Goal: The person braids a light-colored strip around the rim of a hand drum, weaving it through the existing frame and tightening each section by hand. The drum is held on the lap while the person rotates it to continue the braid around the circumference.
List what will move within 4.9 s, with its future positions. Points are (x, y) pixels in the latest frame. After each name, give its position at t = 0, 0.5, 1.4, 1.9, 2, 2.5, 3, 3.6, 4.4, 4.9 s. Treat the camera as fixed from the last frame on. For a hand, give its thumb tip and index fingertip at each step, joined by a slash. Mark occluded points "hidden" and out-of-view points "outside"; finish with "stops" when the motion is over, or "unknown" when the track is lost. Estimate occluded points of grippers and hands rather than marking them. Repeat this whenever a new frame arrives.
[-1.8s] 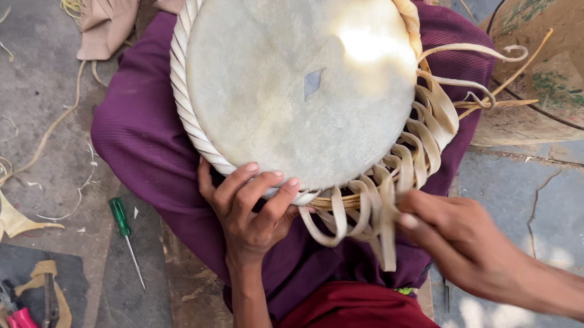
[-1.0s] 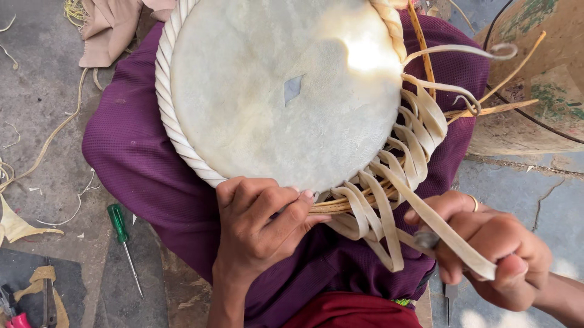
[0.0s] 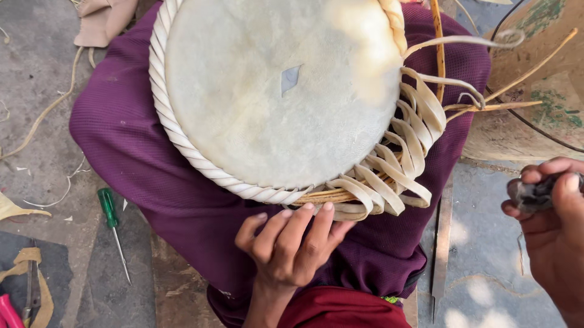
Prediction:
hand drum with pale skin head: (282, 75) (286, 76) (286, 76) (285, 74) (285, 74) (286, 74) (290, 76) (266, 73) (320, 78) (334, 101)
cream rawhide strip: (401, 179) (329, 240) (315, 227) (322, 218) (300, 217) (289, 218) (297, 223) (283, 223) (247, 190) (328, 259)
small grey rag: (538, 193) (343, 253) (307, 237) (305, 206) (278, 213) (277, 228) (276, 244) hidden hidden hidden
left hand: (343, 221)/(327, 214) (345, 274)/(315, 293) (319, 260)/(287, 259) (292, 223)/(287, 221) (288, 253)/(280, 239) (183, 175)/(206, 146) (209, 169)/(212, 166) (249, 243)/(246, 200) (167, 136)/(253, 135) (306, 269)/(328, 231)
right hand: (560, 186)/(541, 186) (312, 239)/(315, 228) (310, 226)/(317, 209) (305, 206)/(317, 193) (289, 221)/(287, 201) (285, 236)/(271, 228) (283, 233)/(282, 223) (278, 269)/(280, 242) (230, 210)/(242, 212) (341, 262)/(336, 240)

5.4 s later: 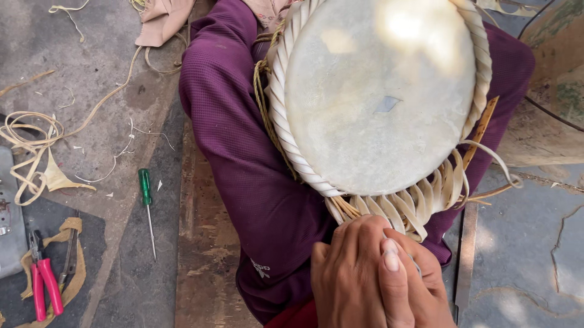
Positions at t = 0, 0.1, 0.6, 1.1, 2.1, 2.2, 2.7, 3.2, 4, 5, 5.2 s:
hand drum with pale skin head: (380, 93) (380, 95) (368, 84) (383, 86) (377, 88) (380, 93) (384, 115) (367, 87) (363, 82) (345, 76) (345, 74)
cream rawhide strip: (392, 239) (392, 246) (374, 220) (321, 214) (369, 221) (373, 224) (379, 254) (343, 208) (348, 209) (331, 199) (331, 197)
left hand: (392, 249)/(389, 227) (395, 256)/(386, 227) (345, 223)/(345, 196) (294, 220)/(293, 213) (356, 188)/(371, 193) (361, 194)/(371, 195) (370, 255)/(378, 249) (289, 147)/(273, 158) (281, 150)/(232, 135) (260, 160)/(231, 138) (260, 162)/(232, 140)
right hand: (399, 253)/(380, 236) (397, 255)/(374, 240) (402, 232)/(372, 255) (321, 240)/(321, 215) (352, 245)/(332, 236) (364, 250)/(342, 248) (370, 273)/(347, 272) (353, 222)/(345, 252) (317, 184)/(328, 211) (321, 211)/(311, 246) (320, 209)/(312, 243)

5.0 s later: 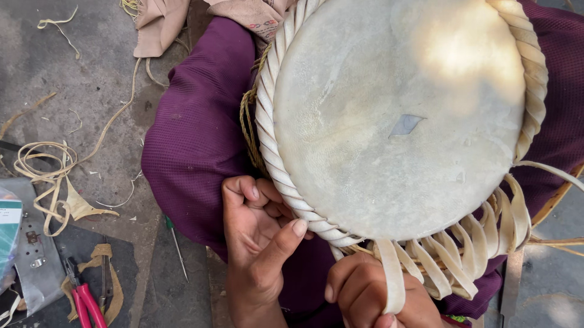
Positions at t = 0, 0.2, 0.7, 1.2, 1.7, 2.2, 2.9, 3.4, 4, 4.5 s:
hand drum with pale skin head: (398, 114) (398, 110) (398, 116) (409, 133) (433, 141) (416, 127) (355, 76) (365, 79) (384, 85) (369, 93)
cream rawhide strip: (392, 278) (392, 276) (372, 287) (416, 304) (447, 290) (446, 316) (380, 244) (382, 272) (378, 306) (387, 306)
small grey rag: hidden hidden hidden hidden hidden (385, 306) (441, 288) (477, 276) hidden hidden
left hand: (299, 223)/(261, 194) (299, 226)/(262, 196) (303, 236)/(275, 204) (424, 322)/(415, 286) outside (377, 276)/(397, 267) (326, 202)/(321, 204) (367, 299)/(356, 290) (367, 234)/(372, 208) (358, 234)/(356, 214)
right hand: (389, 311)/outside (387, 310)/(371, 327) (353, 318)/(367, 324) outside (461, 316)/(432, 308) outside/(401, 316) (403, 270)/(420, 257) (441, 255)/(481, 229) (415, 253)/(393, 244) (468, 259)/(446, 244)

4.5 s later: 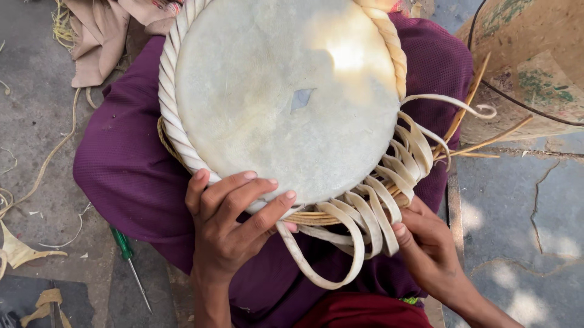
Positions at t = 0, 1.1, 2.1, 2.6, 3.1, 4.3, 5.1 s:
hand drum with pale skin head: (287, 94) (288, 99) (287, 99) (286, 113) (279, 106) (277, 101) (277, 101)
cream rawhide strip: (333, 282) (355, 268) (428, 191) (440, 201) (455, 194) (433, 189) (348, 236)
small grey rag: hidden hidden hidden (523, 281) (447, 272) (449, 224) (322, 242)
left hand: (299, 221)/(292, 202) (316, 229)/(292, 218) (293, 215)/(282, 199) (306, 231)/(280, 208) (325, 214)/(296, 216) (348, 243)/(326, 240) (335, 259)/(320, 264)
right hand: (398, 229)/(381, 220) (392, 225)/(381, 231) (472, 241)/(432, 241) (498, 225)/(503, 258) (524, 249)/(492, 283) (460, 234)/(452, 212) (341, 250)/(329, 237)

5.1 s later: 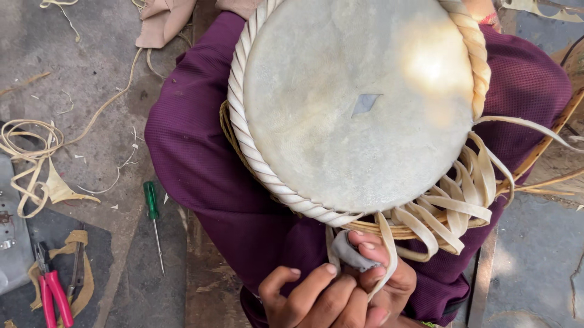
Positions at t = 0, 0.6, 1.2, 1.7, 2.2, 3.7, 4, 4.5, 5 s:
hand drum with pale skin head: (359, 96) (364, 98) (344, 87) (401, 132) (420, 144) (378, 121) (376, 117) (370, 118) (381, 129)
cream rawhide strip: (390, 255) (385, 263) (314, 244) (380, 271) (435, 280) (359, 285) (383, 267) (374, 265) (375, 266)
small grey rag: (353, 252) (325, 252) hidden hidden hidden (336, 278) (358, 279) hidden hidden
right hand: (373, 266)/(362, 249) (334, 273)/(332, 262) (281, 267)/(292, 266) (384, 284)/(366, 295) (443, 289)/(414, 288) (340, 290)/(334, 279) (358, 267)/(351, 258) (312, 275)/(306, 273) (379, 288)/(360, 304)

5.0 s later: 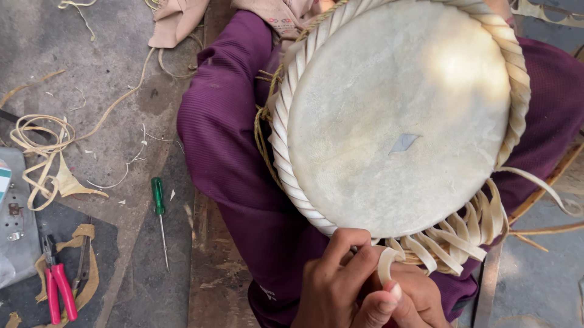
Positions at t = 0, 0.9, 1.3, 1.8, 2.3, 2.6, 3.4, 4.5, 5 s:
hand drum with pale skin head: (398, 120) (418, 154) (420, 129) (399, 113) (363, 77) (343, 67) (347, 66) (339, 68) (334, 71)
cream rawhide strip: (386, 264) (411, 285) (432, 257) (400, 229) (369, 206) (367, 194) (392, 202) (390, 207) (398, 231)
left hand: (386, 295)/(378, 253) outside/(412, 295) (341, 231)/(329, 230) (331, 196)/(322, 207) outside outside (266, 254)/(269, 214) (444, 206)/(394, 171) (423, 191)/(398, 180)
right hand: (389, 287)/(369, 304) (418, 295)/(402, 323) (431, 277)/(426, 315) (399, 237)/(389, 276) (363, 217)/(363, 250) (353, 212)/(366, 242) (366, 230)/(354, 220) (401, 241)/(405, 220) (433, 213)/(433, 217)

